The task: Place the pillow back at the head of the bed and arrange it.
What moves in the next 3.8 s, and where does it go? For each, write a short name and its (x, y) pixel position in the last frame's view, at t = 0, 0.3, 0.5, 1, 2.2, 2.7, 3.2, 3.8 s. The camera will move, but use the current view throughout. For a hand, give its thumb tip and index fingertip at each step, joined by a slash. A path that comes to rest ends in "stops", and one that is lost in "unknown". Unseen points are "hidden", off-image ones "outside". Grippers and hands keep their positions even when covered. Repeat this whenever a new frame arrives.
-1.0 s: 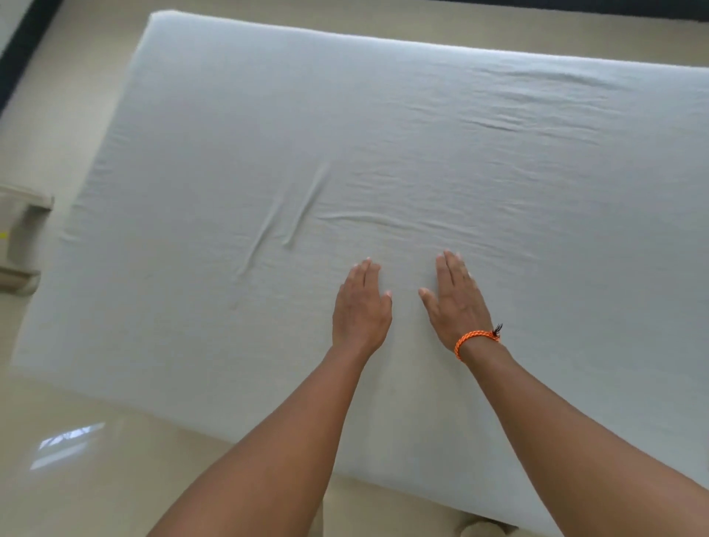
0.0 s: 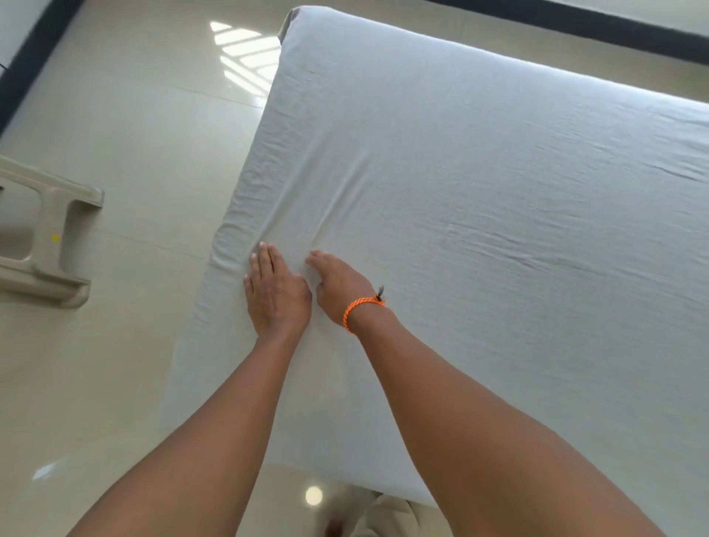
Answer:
white bed sheet: (498, 271) (492, 287) (492, 287) (441, 270) (417, 239) (415, 259) (413, 282) (398, 295)
left hand: (291, 276)/(265, 247) (289, 291)/(266, 259) (282, 299)/(268, 265) (228, 216)/(224, 201) (221, 224)/(225, 228) (183, 292)/(185, 302) (168, 384)/(181, 384) (151, 407)/(161, 401)
right hand: (324, 281)/(312, 255) (339, 310)/(338, 278) (334, 308)/(342, 278) (255, 230)/(262, 223) (215, 235)/(225, 233) (194, 304)/(193, 305) (177, 381)/(186, 391) (156, 440)/(173, 434)

